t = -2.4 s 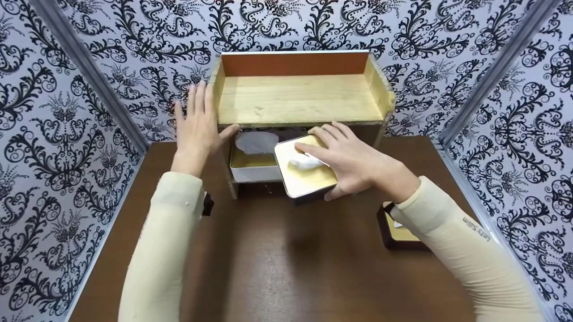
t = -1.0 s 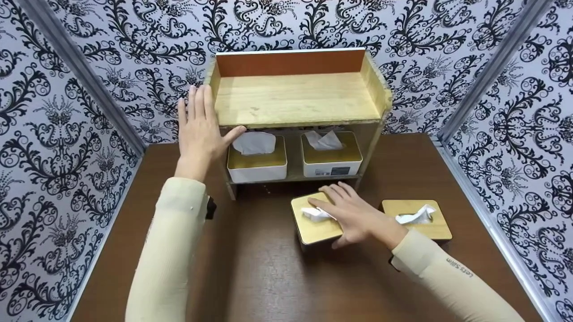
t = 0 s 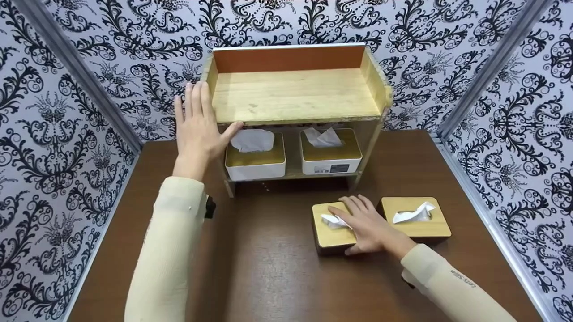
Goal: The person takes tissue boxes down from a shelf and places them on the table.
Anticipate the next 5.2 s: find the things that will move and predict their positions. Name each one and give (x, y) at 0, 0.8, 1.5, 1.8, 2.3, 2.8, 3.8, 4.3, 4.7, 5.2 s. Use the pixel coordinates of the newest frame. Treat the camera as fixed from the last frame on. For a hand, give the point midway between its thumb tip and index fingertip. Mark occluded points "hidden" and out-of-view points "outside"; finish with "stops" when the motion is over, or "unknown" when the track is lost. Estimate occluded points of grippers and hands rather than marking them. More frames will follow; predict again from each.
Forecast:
dark tissue box with wooden lid: (341, 226) (350, 223) stops
right hand: (338, 233) (346, 229) (346, 229) (347, 230) (344, 221) (325, 225) (306, 202) (315, 175) (313, 164) (309, 155)

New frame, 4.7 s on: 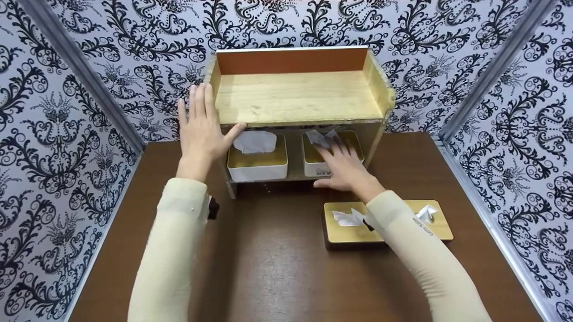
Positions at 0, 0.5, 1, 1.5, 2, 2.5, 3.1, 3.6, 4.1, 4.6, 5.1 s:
white tissue box with wooden lid: (332, 153) (332, 153) (332, 152) (332, 152) (332, 153) (332, 154) (331, 156) (331, 160) (332, 171) (326, 183) (316, 196)
right hand: (315, 166) (311, 157) (309, 156) (310, 157) (309, 156) (312, 157) (310, 159) (309, 165) (308, 177) (301, 190) (290, 202)

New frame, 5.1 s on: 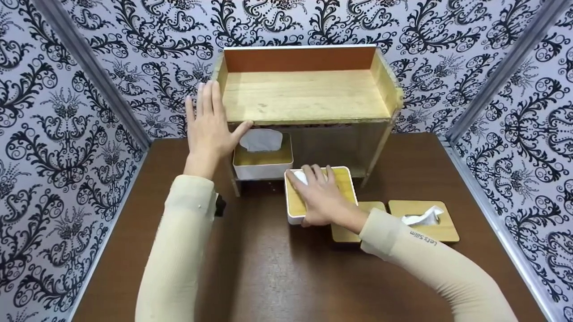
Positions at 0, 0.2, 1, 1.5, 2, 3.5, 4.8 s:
white tissue box with wooden lid: (321, 195) (316, 199) (298, 215) (297, 219) (295, 223) stops
right hand: (295, 200) (289, 204) (271, 220) (272, 224) (271, 226) stops

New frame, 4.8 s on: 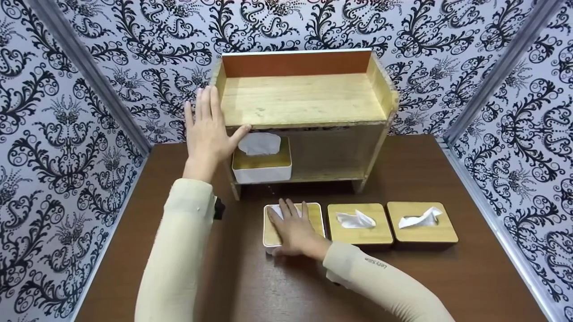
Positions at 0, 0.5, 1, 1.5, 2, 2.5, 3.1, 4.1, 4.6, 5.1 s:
right hand: (270, 233) (278, 228) (303, 204) (334, 172) (367, 142) (385, 114) (378, 104) unknown

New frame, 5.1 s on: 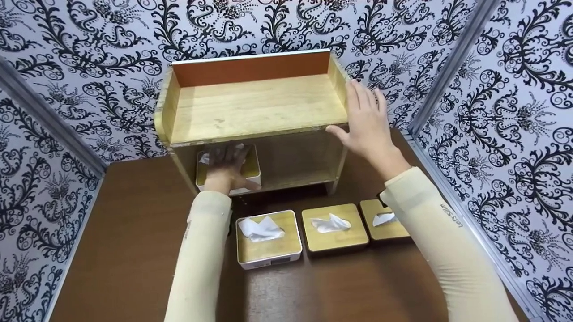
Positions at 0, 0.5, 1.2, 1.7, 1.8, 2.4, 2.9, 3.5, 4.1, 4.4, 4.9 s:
white tissue box with wooden lid: (228, 170) (228, 170) (228, 170) (228, 171) (229, 172) (230, 176) (229, 183) (225, 195) (225, 205) (218, 212) (200, 222)
left hand: (256, 168) (255, 170) (253, 171) (253, 172) (253, 173) (253, 176) (254, 184) (253, 194) (255, 206) (251, 212) (231, 220)

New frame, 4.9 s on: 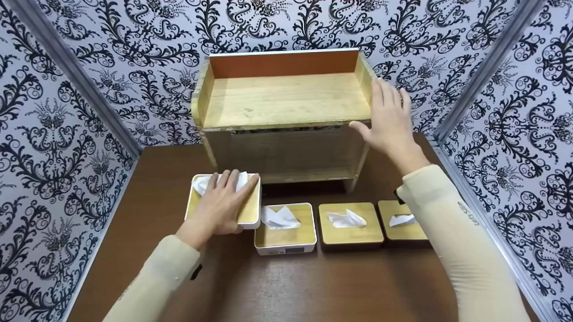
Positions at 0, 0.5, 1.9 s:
white tissue box with wooden lid: (224, 202) (209, 211) (217, 231)
left hand: (251, 204) (237, 213) (242, 234)

